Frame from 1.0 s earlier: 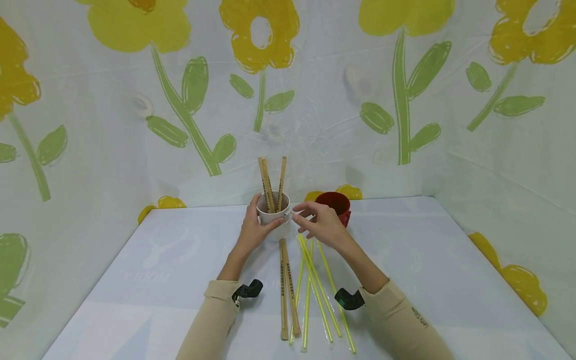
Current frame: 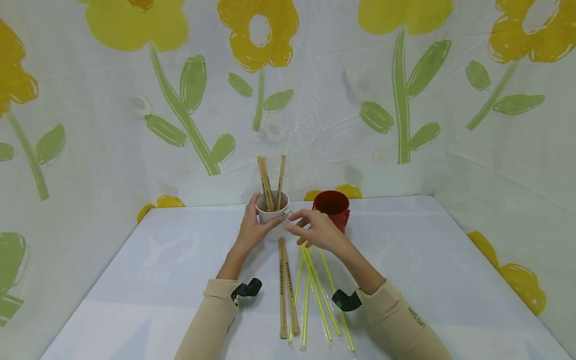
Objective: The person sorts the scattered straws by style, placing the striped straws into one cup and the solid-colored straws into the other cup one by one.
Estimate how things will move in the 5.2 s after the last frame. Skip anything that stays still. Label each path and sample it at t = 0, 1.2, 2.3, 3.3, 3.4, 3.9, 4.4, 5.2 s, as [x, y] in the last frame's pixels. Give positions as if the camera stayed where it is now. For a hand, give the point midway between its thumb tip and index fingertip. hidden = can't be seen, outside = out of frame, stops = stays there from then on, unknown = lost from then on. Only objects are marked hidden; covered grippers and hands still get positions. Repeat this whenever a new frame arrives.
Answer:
right hand: [286, 226] [279, 253] [280, 270] [282, 274] [282, 274] [282, 272] [282, 270] [286, 266]

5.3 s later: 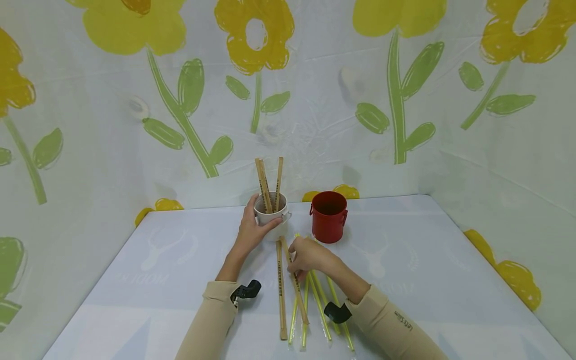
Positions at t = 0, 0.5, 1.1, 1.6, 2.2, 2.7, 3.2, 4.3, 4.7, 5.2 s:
brown paper-wrapped straw: [295, 280] [299, 272] [304, 261] [304, 251] [302, 237] [300, 221] [300, 202] [285, 167] [280, 177] [276, 182]
right hand: [285, 265] [291, 255] [297, 246] [297, 236] [296, 222] [296, 212] [295, 200] [281, 164] [278, 174] [273, 183]

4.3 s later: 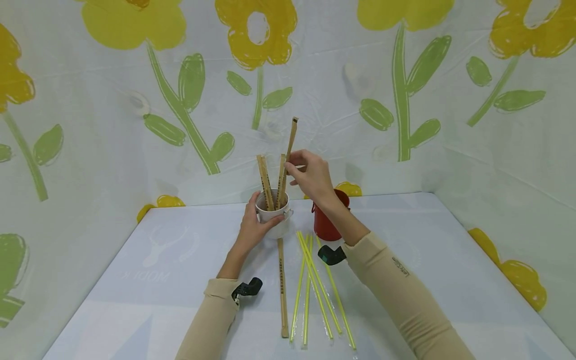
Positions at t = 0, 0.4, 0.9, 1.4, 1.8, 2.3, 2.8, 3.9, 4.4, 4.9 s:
brown paper-wrapped straw: [287, 164] [282, 175] [277, 180] stops
right hand: [283, 162] [280, 172] [275, 180] [273, 186] [274, 184] [275, 185] [278, 187] [279, 213] [277, 221] [274, 233]

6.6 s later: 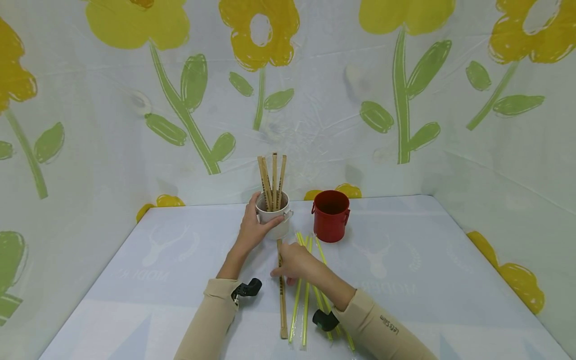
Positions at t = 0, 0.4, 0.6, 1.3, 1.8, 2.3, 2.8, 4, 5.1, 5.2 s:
brown paper-wrapped straw: [282, 288] [283, 288] [283, 288] [286, 288] [287, 288] [287, 288] [286, 285] [297, 271] [299, 235] [298, 229]
right hand: [274, 276] [275, 278] [276, 279] [278, 279] [279, 278] [278, 280] [277, 277] [290, 257] [294, 226] [293, 222]

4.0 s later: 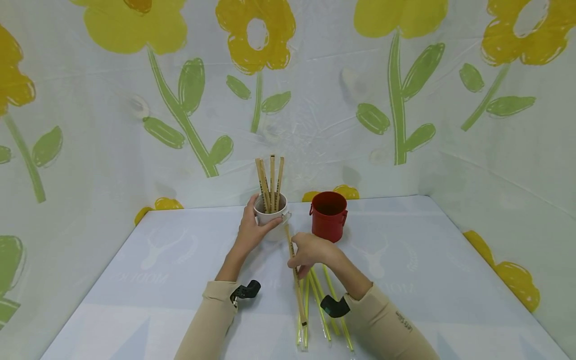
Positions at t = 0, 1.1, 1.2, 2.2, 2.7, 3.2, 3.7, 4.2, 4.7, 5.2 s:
brown paper-wrapped straw: [295, 272] [297, 236] [296, 230] [283, 172] [278, 163] [275, 172] [272, 181] [268, 185] [269, 185] [278, 183]
right hand: [288, 258] [291, 228] [291, 223] [280, 173] [276, 164] [273, 173] [269, 186] [268, 194] [269, 196] [272, 192]

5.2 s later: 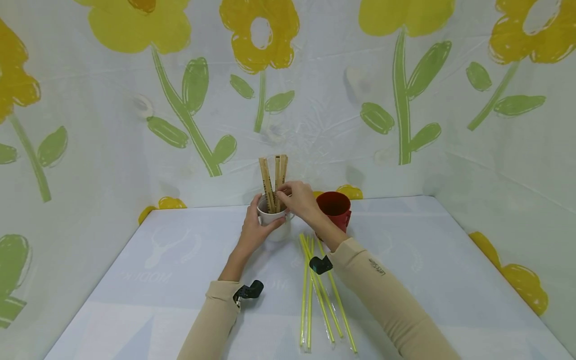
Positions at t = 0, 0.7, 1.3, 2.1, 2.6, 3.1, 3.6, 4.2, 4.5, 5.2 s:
left hand: [271, 206] [271, 207] [271, 207] [269, 206] [268, 203] [273, 198] [295, 203] [308, 224] [307, 231] [308, 251]
right hand: [275, 192] [285, 200] [299, 214] [315, 201] [323, 200] [325, 202] stops

